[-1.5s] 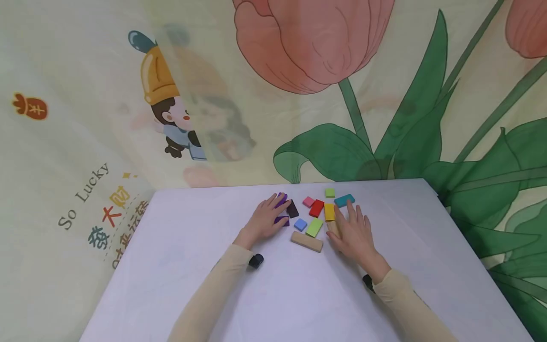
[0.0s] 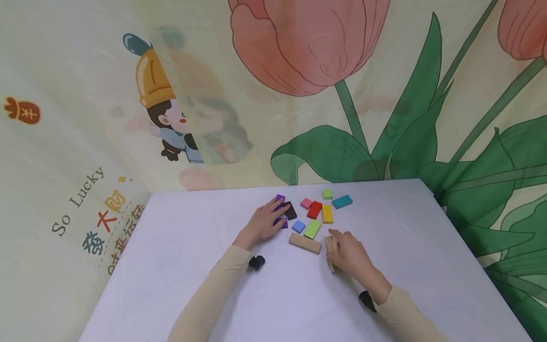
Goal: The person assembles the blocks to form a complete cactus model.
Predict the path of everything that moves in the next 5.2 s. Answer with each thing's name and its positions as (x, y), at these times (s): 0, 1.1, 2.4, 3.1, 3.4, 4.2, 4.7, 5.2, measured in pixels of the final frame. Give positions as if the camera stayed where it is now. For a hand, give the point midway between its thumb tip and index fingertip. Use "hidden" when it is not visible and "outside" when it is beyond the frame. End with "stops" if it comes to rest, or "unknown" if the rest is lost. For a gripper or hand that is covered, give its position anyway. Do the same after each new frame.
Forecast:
pale long wooden block: (331, 253) (314, 313) (315, 319) stops
darker long wooden block: (305, 243) (305, 243) (304, 242) (304, 247) (305, 254) (308, 272) (309, 276) (309, 276)
right hand: (329, 245) (309, 308) (305, 245) (305, 243) (303, 245) (306, 267) stops

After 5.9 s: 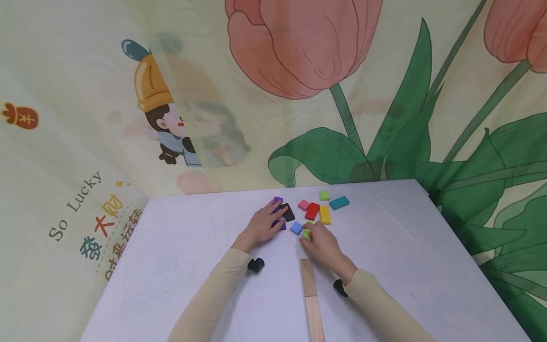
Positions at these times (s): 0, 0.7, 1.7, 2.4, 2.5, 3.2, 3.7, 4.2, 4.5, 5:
small blue square block: (296, 228) (296, 230) (305, 249) stops
right hand: (299, 237) (293, 230) (300, 253) (301, 255) (300, 254) (311, 233) (306, 224) (300, 230) stops

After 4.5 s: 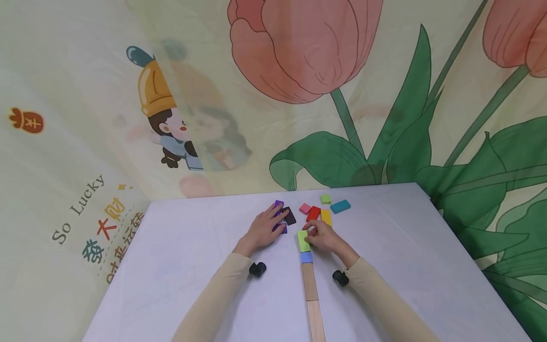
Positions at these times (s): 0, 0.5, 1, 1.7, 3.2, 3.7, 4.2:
red rectangular block: (314, 214) (314, 214) (314, 214) (313, 215) (302, 222) stops
right hand: (303, 236) (304, 236) (303, 237) (317, 216) (303, 215) stops

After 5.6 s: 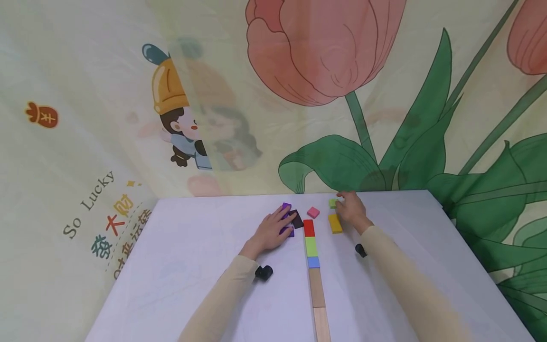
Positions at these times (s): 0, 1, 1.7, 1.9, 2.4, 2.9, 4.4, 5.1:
yellow rectangular block: (335, 223) (335, 224) (333, 233) (334, 252) (335, 276) stops
right hand: (336, 200) (335, 218) (333, 237) (334, 255) (335, 278) (333, 283) stops

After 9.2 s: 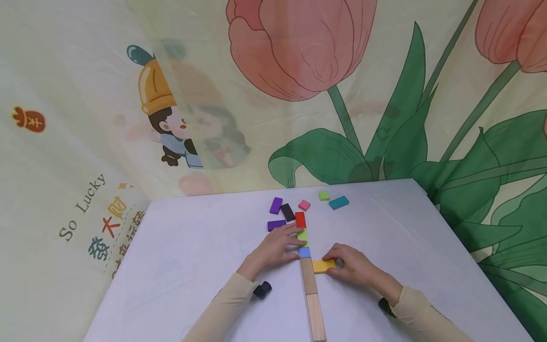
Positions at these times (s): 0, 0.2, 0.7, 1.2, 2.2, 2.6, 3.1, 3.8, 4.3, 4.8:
teal rectangular block: (339, 202) (339, 202) (339, 202) (339, 202) (339, 202) (339, 202) (339, 202) (327, 203) (327, 243) (329, 248)
left hand: (302, 252) (302, 252) (300, 244) (300, 245) (308, 265) stops

